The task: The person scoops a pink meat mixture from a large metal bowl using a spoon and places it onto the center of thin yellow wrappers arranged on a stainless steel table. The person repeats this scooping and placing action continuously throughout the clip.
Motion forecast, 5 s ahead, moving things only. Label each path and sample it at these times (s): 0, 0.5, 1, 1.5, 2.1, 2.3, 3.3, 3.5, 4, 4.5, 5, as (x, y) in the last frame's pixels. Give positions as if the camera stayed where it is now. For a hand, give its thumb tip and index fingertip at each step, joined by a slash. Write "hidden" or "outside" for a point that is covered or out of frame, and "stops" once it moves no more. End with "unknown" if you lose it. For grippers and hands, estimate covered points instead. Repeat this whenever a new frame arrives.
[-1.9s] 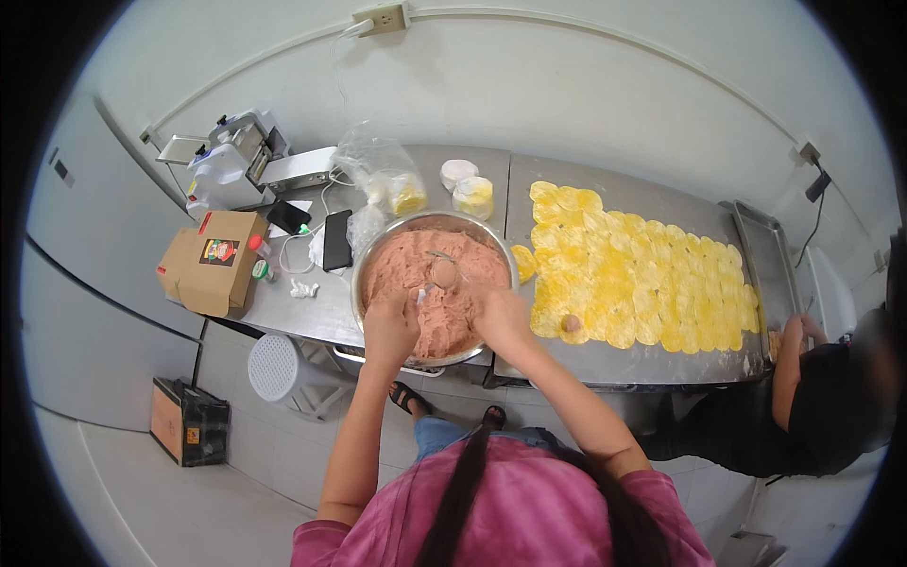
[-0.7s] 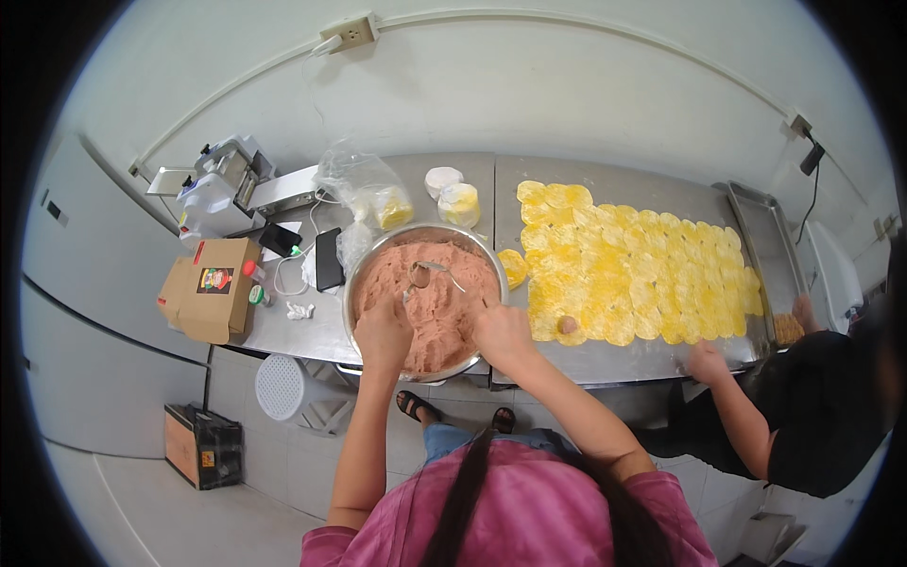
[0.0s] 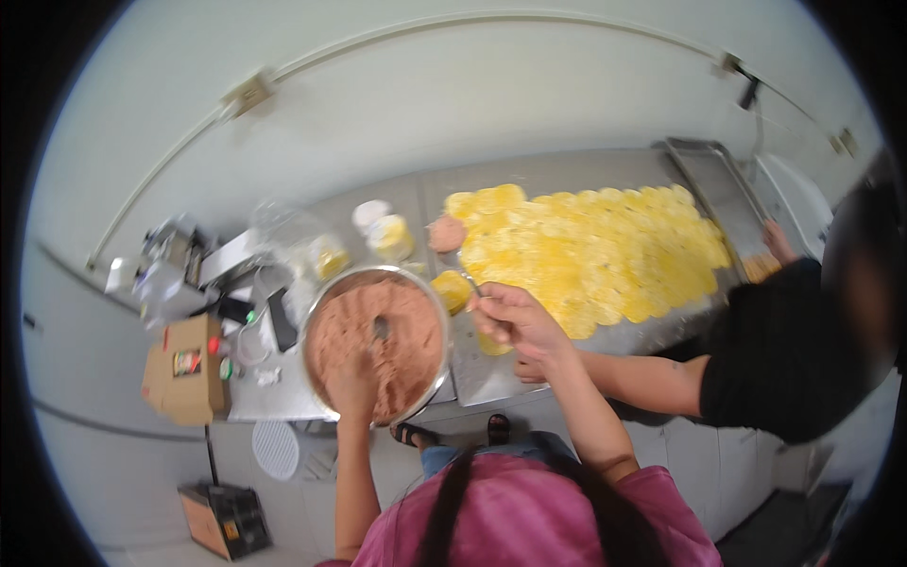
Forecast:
metal tablespoon: (461, 264) (684, 209) (713, 275) (616, 177) (373, 325) (380, 337) (374, 343) (385, 342) (382, 329) (375, 343) (379, 339)
small metal measuring spoon: (380, 330) (369, 343) (362, 343) (365, 344) (339, 369) (346, 360) (357, 356) (352, 358) (368, 355) (355, 364) (359, 360)
pink meat portion: (446, 234) (682, 181) (700, 278) stops
left hand: (362, 358)/(360, 360) (352, 363)/(351, 377) (344, 364)/(342, 376) (350, 371)/(348, 378) (331, 381)/(331, 388) (338, 369)/(338, 374) (336, 367)/(348, 382) (333, 368)/(344, 384) (344, 371)/(355, 384) (342, 367)/(352, 384) (345, 368)/(360, 384)
right hand: (481, 304)/(470, 311) (679, 249)/(686, 226) (715, 293)/(722, 282) (624, 226)/(613, 210) (401, 338)/(399, 331) (405, 352)/(401, 343) (426, 371)/(407, 353) (434, 372)/(416, 353) (432, 363)/(416, 343) (429, 371)/(413, 357) (431, 368)/(415, 355)

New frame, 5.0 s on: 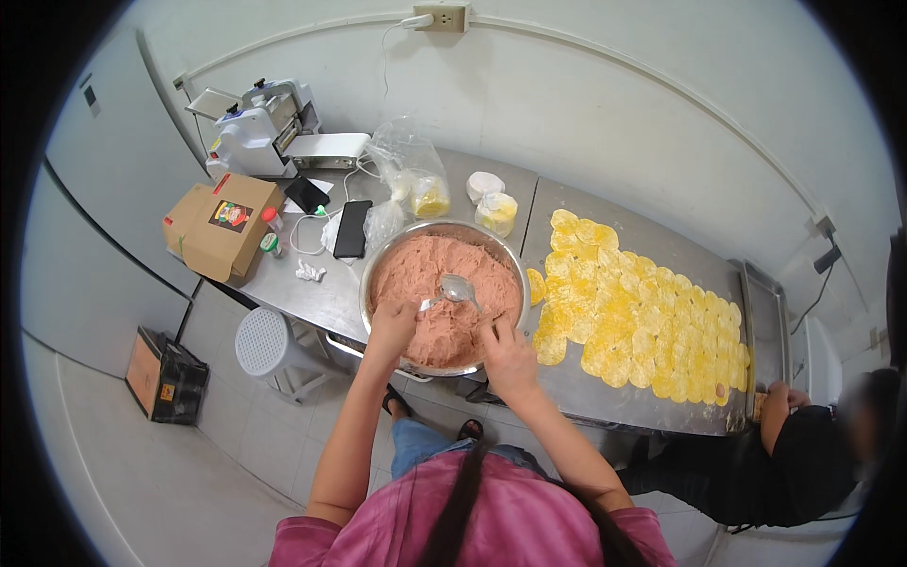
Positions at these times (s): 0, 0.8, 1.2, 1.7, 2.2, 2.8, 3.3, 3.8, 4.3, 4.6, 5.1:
metal tablespoon: (462, 292) (464, 291) (465, 278) (461, 281) (469, 281) (482, 304) (722, 343) (742, 367) (484, 290) (451, 284) (457, 310)
small metal measuring spoon: (431, 301) (430, 300) (422, 287) (438, 300) (436, 288) (445, 291) (438, 302) (433, 310) (451, 316) (409, 309) (440, 305)
pink meat portion: hidden (448, 293) (435, 283) (459, 294) (457, 282) (462, 290) (709, 322) (713, 386) stops
left hand: (414, 299)/(418, 321) (410, 296)/(412, 319) (392, 295)/(394, 319) (430, 304)/(422, 311) (426, 287)/(419, 301) (441, 306)/(431, 316) (420, 310)/(410, 313) (416, 319)/(406, 323) (418, 320)/(408, 327) (392, 316)/(389, 320) (406, 297)/(402, 300)
right hand: (493, 342)/(487, 323) (493, 340)/(489, 325) (495, 324)/(491, 304) (482, 331)/(485, 302) (483, 338)/(488, 317) (508, 330)/(504, 321) (713, 379)/(714, 380) (729, 397)/(731, 397) (514, 313)/(505, 305) (485, 298)/(477, 285) (486, 328)/(474, 313)

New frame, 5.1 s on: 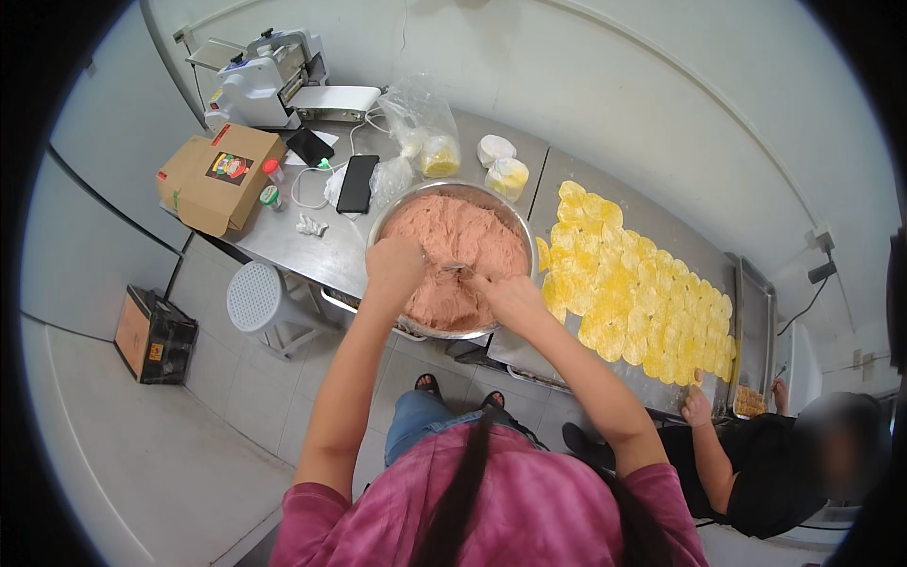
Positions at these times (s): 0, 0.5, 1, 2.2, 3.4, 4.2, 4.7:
metal tablespoon: (465, 272) (469, 283) (467, 264) (476, 249) (494, 245) (508, 255) (675, 277)
small metal measuring spoon: (448, 266) (446, 278) (427, 260) (440, 258) (453, 250) (479, 252) (472, 244)
pink meat portion: hidden hidden hidden (459, 250) (468, 242) (484, 249) (664, 253)
left hand: (414, 256)/(409, 259) (427, 278)/(424, 280) (411, 256)/(414, 273) (423, 251)/(423, 273) (439, 247)/(431, 259) (462, 261)/(455, 266) (447, 255)/(441, 253)
right hand: (492, 293)/(482, 277) (489, 305)/(489, 298) (498, 311)/(495, 297) (508, 293)/(507, 288) (514, 293)/(520, 279) (536, 275)/(537, 272) (680, 320)/(679, 322)

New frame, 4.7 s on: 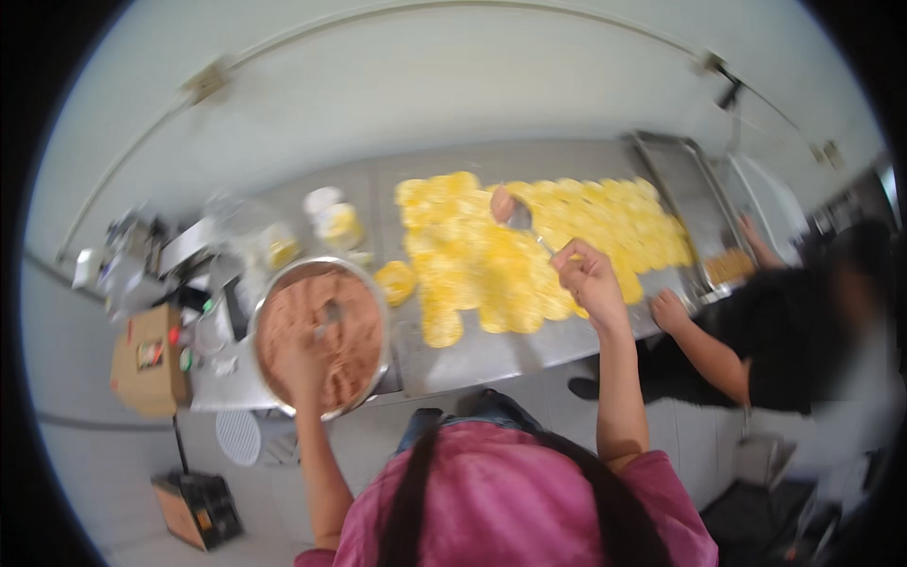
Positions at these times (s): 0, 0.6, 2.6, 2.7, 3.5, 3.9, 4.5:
metal tablespoon: (527, 224) (666, 250) (342, 340) (342, 339) (345, 326) (344, 320) (340, 313)
small metal measuring spoon: (330, 313) (314, 332) (323, 355) (322, 354) (325, 349) (327, 342) (317, 346)
pink meat portion: (502, 206) (630, 285) hidden hidden hidden hidden hidden
left hand: (314, 338)/(311, 338) (296, 350)/(296, 356) (310, 365)/(321, 373) (309, 363)/(319, 372) (311, 349)/(324, 366) (313, 344)/(324, 361) (305, 354)/(318, 372)
right hand: (560, 266)/(561, 268) (655, 292)/(658, 287) (395, 361)/(375, 341) (397, 360)/(375, 341) (413, 352)/(372, 329) (410, 350)/(372, 324) (402, 343)/(370, 319)

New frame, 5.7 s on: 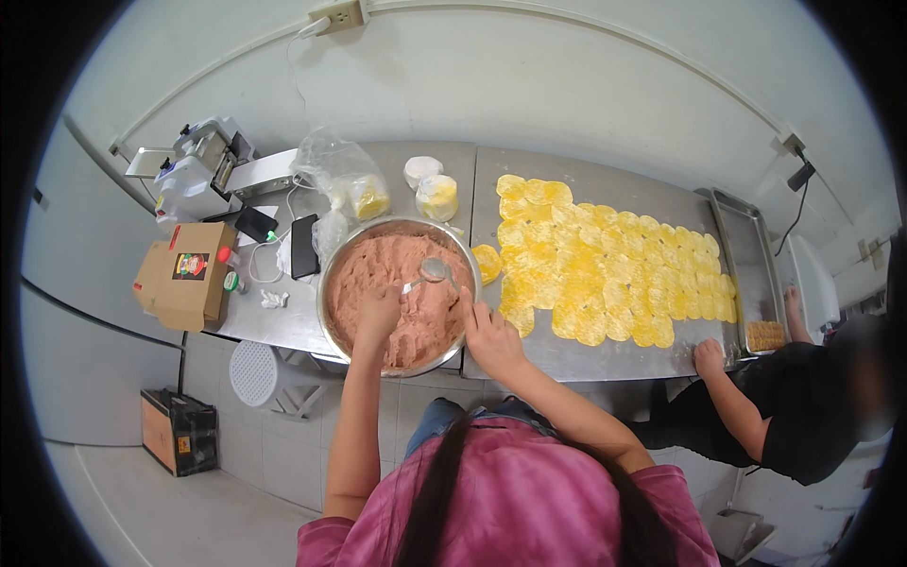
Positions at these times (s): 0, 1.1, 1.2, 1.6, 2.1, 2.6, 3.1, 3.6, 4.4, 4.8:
metal tablespoon: (441, 274) (447, 262) (449, 257) (443, 273) (606, 254) (704, 316) (526, 238) (417, 278) (419, 307) (416, 288)
small metal measuring spoon: (412, 283) (415, 278) (409, 272) (418, 275) (429, 282) (406, 289) (393, 304) (375, 316) stops
pink meat portion: (431, 272) (422, 267) (414, 264) (422, 268) (592, 233) (666, 330) (666, 330) hidden hidden hidden
left hand: (397, 283)/(401, 303) (410, 288)/(405, 297) (405, 284)/(401, 295) (412, 287)/(405, 295) (412, 303)/(408, 301) (391, 301)/(384, 307) (372, 318)/(368, 325) (360, 328)/(360, 334) stops
right hand: (480, 325)/(469, 289) (472, 315)/(473, 303) (477, 314)/(479, 302) (472, 306)/(470, 300) (627, 300)/(619, 292) (689, 360)/(698, 348) (565, 278)/(556, 269) (444, 298)/(449, 299) (456, 312)/(442, 309) (451, 309)/(453, 311)

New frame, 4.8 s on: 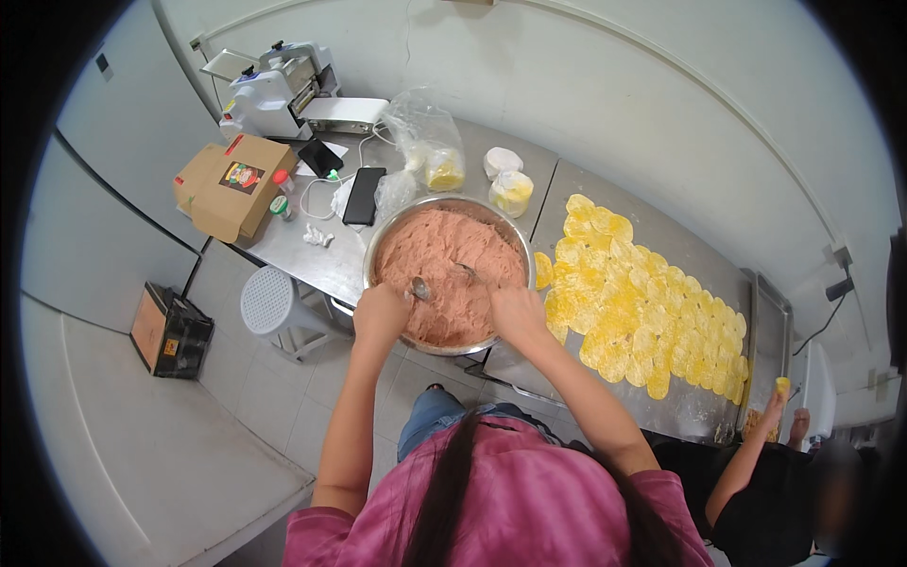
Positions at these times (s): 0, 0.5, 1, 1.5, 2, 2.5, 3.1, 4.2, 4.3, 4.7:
metal tablespoon: (469, 272) (452, 297) (465, 292) (455, 265) (449, 263) (455, 282) (456, 269) (450, 270) (451, 269) (473, 257)
small metal measuring spoon: (419, 289) (431, 296) (439, 293) (429, 269) (421, 268) (437, 285) (417, 278) (422, 279) (421, 278) (412, 258)
left hand: (401, 294)/(395, 301) (413, 294)/(406, 300) (430, 297)/(423, 300) (412, 268)/(413, 283) (408, 269)/(401, 279) (423, 292)/(422, 295) (399, 277)/(403, 293) (406, 275)/(409, 296) (402, 274)/(407, 295) (391, 268)/(391, 288)
right hand: (496, 304)/(497, 306) (477, 327)/(477, 316) (487, 320)/(489, 314) (486, 316)/(485, 287) (485, 308)/(483, 281) (472, 311)/(473, 301) (488, 318)/(484, 288) (490, 321)/(482, 289) (489, 318)/(483, 289) (500, 304)/(497, 290)

